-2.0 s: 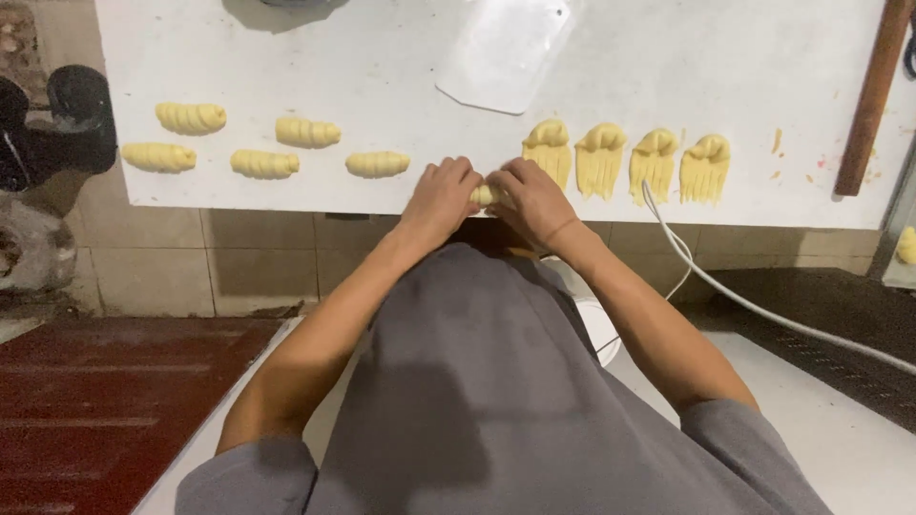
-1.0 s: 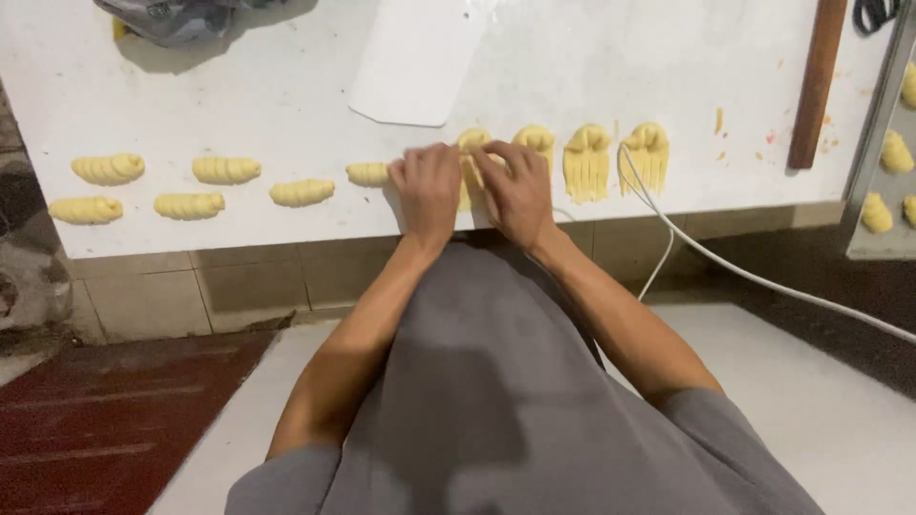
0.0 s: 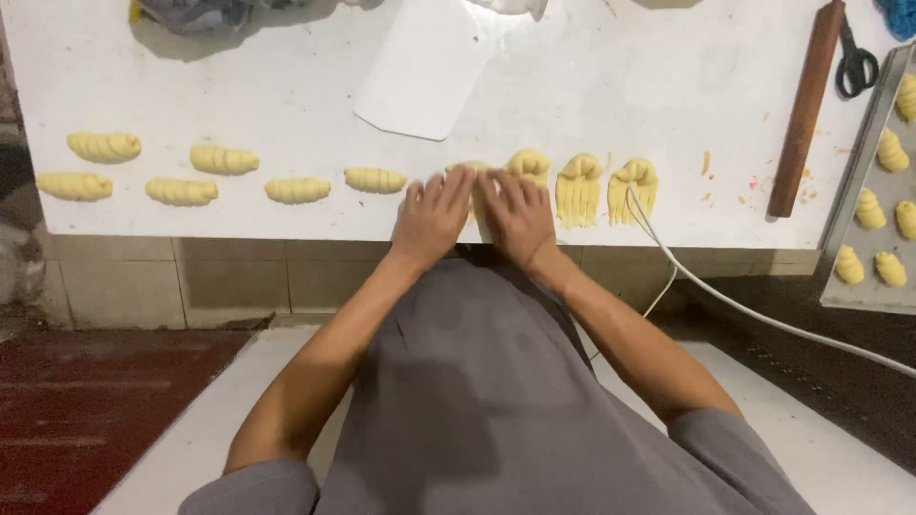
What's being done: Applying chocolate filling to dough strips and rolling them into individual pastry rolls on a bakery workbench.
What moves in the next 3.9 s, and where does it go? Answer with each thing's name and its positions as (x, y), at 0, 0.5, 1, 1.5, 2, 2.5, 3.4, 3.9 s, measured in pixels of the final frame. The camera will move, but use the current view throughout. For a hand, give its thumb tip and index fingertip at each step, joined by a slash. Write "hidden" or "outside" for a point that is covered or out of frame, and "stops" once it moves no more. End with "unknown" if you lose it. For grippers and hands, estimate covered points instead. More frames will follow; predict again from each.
yellow dough roll: (472, 183) (469, 175) (467, 194) (467, 208) (404, 164) (338, 134) stops
left hand: (468, 194)/(472, 170) (467, 181)/(464, 168) (459, 212)/(462, 194) (464, 221)/(459, 196) (404, 173)/(401, 151) (456, 187)/(455, 176) (527, 209)/(523, 182) (524, 163)/(524, 147)
right hand: (488, 196)/(476, 171) (483, 180)/(476, 163) (487, 212)/(479, 194) (474, 220)/(479, 191) (406, 182)/(410, 164) (518, 182)/(520, 159) (548, 202)/(541, 182) (537, 164)/(534, 150)

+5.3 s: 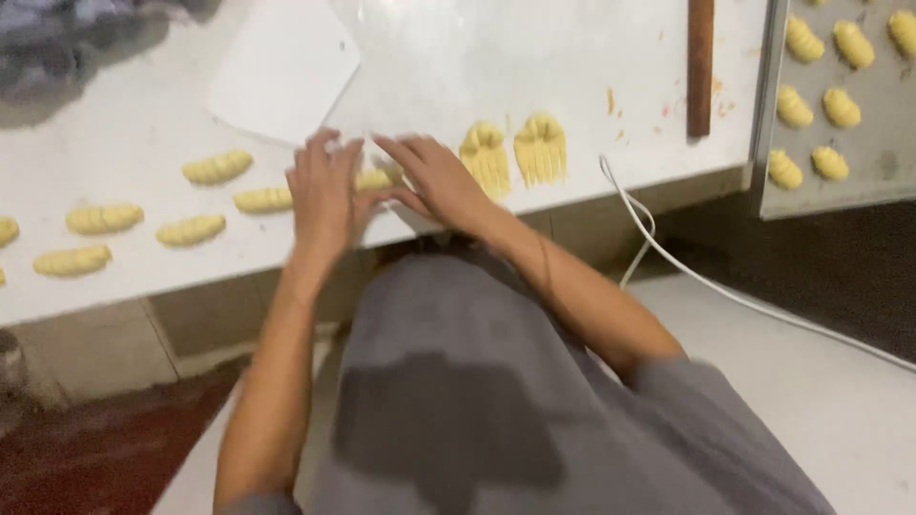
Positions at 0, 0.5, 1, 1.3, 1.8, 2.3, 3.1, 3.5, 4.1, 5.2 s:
yellow dough roll: (485, 156) (483, 144) (482, 158) (484, 164) (491, 183) (492, 196) (437, 143) stops
yellow dough roll: (541, 147) (541, 147) (541, 147) (541, 147) (541, 147) (541, 147) (534, 150) (535, 145) (532, 160) (533, 194)
left hand: (386, 196)/(365, 164) (491, 180)/(480, 146) (490, 197)/(483, 173) (485, 169)/(478, 151) (483, 208)/(481, 189) (489, 205)/(480, 180) (524, 175)/(524, 139) (542, 138)/(538, 123) (538, 156)/(534, 142) (542, 196)/(535, 177)
right hand: (395, 192)/(389, 143) (492, 172)/(486, 147) (505, 190)/(489, 171) (494, 165)/(485, 148) (511, 198)/(496, 183) (498, 206)/(495, 179) (551, 157)/(542, 135) (559, 136)/(552, 114) (553, 153)/(547, 134) (549, 199)/(547, 173)

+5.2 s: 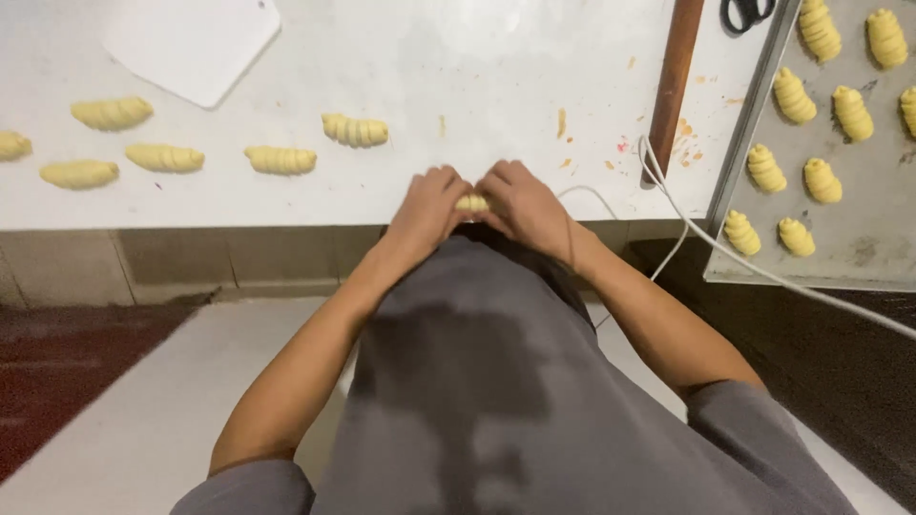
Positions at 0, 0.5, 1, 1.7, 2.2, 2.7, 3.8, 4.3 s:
yellow dough roll: (355, 130) (384, 161) (376, 140) (582, 183) (898, 246) (884, 254) (868, 250) (868, 250)
yellow dough roll: (472, 203) (469, 205) (463, 218) (886, 236) (902, 186) (894, 187) stops
left hand: (472, 209)/(469, 186) (402, 175)/(405, 139) (358, 143)/(367, 127) (571, 185)/(572, 166) (862, 252)/(848, 231) (809, 261)/(869, 226) (887, 180)/outside (388, 123)/(384, 98)
right hand: (476, 214)/(478, 186) (473, 219)/(476, 177) (464, 216)/(465, 216) (865, 228)/(888, 219) (874, 199)/outside (899, 272)/outside (913, 198)/outside (718, 134)/(735, 96)

